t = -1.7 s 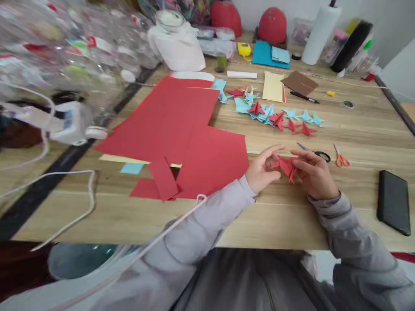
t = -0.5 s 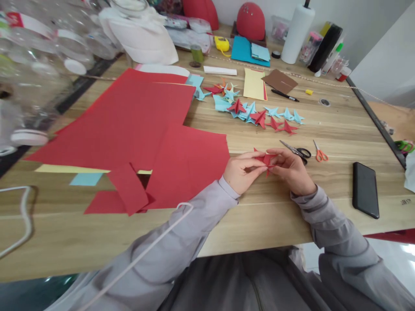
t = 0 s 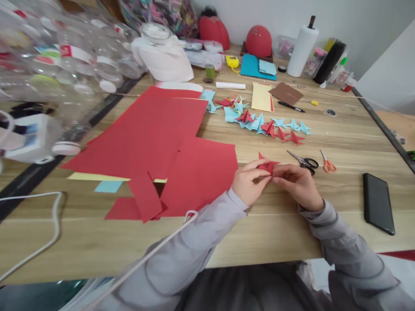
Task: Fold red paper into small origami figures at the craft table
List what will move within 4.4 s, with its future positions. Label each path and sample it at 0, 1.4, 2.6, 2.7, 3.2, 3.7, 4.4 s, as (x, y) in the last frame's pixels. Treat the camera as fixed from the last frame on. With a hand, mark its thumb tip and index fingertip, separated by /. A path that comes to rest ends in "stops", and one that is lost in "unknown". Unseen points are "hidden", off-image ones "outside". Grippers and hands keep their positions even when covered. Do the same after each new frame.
left hand: (271, 175)/(275, 176) (267, 169)/(256, 147) (279, 176)/(274, 174) (280, 177)/(274, 174) (277, 178)/(273, 173) stops
right hand: (273, 180)/(273, 174) (273, 178)/(272, 174) (276, 170)/(281, 176) (275, 170)/(282, 176) (273, 174)/(280, 178) stops

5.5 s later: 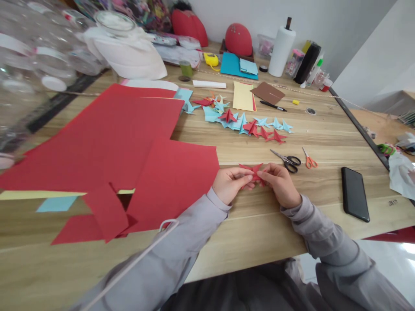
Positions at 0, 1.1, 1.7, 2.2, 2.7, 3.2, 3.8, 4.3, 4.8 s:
right hand: (256, 172)/(264, 178) (255, 172)/(263, 177) (255, 172)/(262, 177) (254, 173)/(262, 178) (253, 177)/(261, 175) (256, 171)/(260, 173) (254, 172)/(255, 182) stops

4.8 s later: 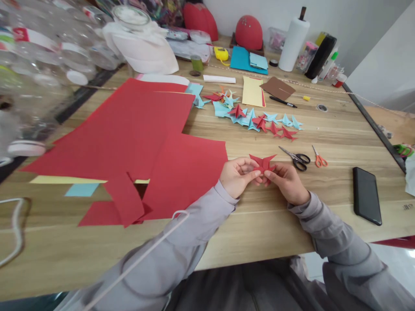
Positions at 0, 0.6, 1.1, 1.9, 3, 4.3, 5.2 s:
red origami figure: (263, 165) (265, 165) (264, 165) (262, 160) stops
right hand: (263, 173)/(264, 177) (263, 174)/(264, 179) (263, 172)/(262, 177) (262, 173)/(265, 172) (263, 172)/(262, 172) (266, 169)/(270, 168) (265, 168)/(272, 168)

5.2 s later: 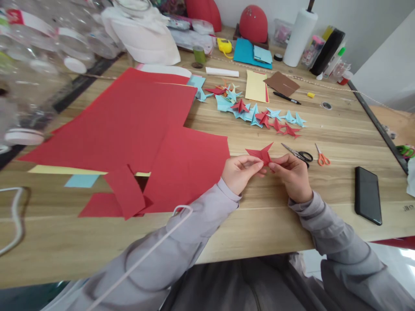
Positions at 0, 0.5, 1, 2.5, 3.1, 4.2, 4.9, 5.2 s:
red origami figure: (262, 155) (263, 156) (261, 158) (262, 158) (261, 156) (263, 157) (263, 158) (257, 164)
left hand: (269, 164)/(263, 163) (267, 165)/(263, 163) (269, 168)/(261, 166) (269, 168)/(256, 163) (268, 165)/(257, 161) (271, 166)/(258, 164) (271, 167)/(259, 164) (268, 166)/(247, 156)
right hand: (268, 165)/(274, 165) (269, 164)/(274, 165) (267, 166)/(274, 167) (269, 167)/(274, 168) (273, 162)/(271, 159) (269, 164)/(271, 170) (269, 164)/(271, 167) (264, 169)/(268, 173)

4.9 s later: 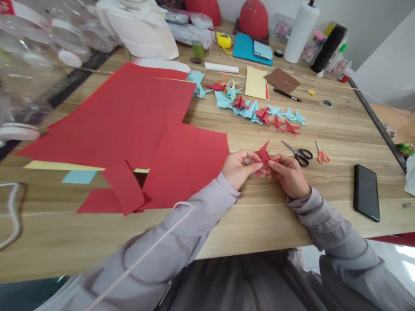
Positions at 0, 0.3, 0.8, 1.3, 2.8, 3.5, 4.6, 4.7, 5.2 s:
red origami figure: (263, 155) (257, 161) (258, 175) (261, 177) (268, 161) (266, 161) (268, 167) stops
left hand: (270, 164)/(259, 161) (268, 163)/(247, 153) (271, 168)/(262, 153) (271, 168)/(267, 156) (265, 170)/(268, 150) (263, 169)/(270, 161) (264, 170)/(275, 169) (264, 170)/(275, 168) (265, 171)/(276, 174)
right hand: (269, 161)/(271, 165) (264, 166)/(268, 170) (263, 173)/(269, 177) (265, 172)/(274, 176) (278, 155)/(283, 163) (275, 158)/(279, 161) (274, 161)/(274, 157) (274, 160)/(275, 157) (273, 160)/(277, 160)

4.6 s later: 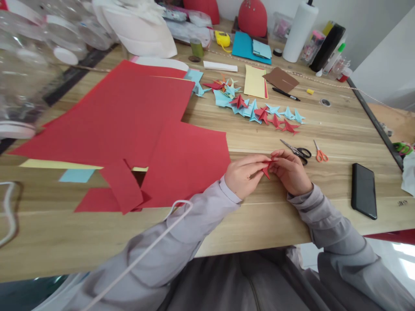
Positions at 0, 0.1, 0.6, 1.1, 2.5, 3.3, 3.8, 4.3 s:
red origami figure: (267, 166) (266, 166) (268, 168) (271, 172) (259, 159) (263, 166) (266, 171) (266, 172)
left hand: (263, 168)/(274, 167) (263, 168)/(274, 167) (264, 170)/(274, 172) (269, 175)/(275, 182) (266, 157)/(258, 156) (271, 167)/(257, 160) (274, 174)/(267, 168) (272, 170)/(266, 168)
right hand: (273, 159)/(273, 156) (273, 159)/(274, 156) (272, 159)/(275, 158) (274, 162)/(275, 153) (265, 166)/(268, 163) (264, 168)/(264, 163) (264, 167)/(266, 167) (264, 167)/(268, 166)

